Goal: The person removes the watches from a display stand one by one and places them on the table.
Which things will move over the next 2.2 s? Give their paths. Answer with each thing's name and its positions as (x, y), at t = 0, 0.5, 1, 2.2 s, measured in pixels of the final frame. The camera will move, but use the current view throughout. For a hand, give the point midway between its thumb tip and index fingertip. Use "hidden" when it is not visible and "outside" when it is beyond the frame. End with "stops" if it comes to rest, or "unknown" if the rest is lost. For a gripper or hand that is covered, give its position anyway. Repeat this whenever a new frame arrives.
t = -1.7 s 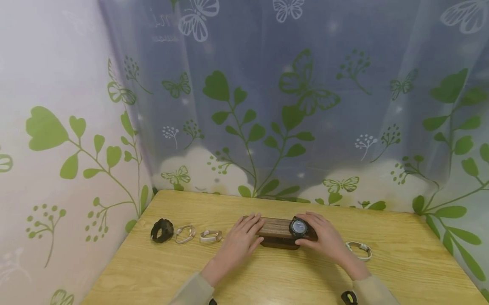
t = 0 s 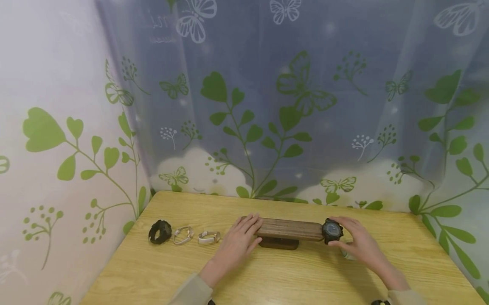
black digital watch with round face: (332, 230) (354, 232) (380, 236) (388, 250)
right hand: (324, 227) (344, 228) (369, 233) (374, 242)

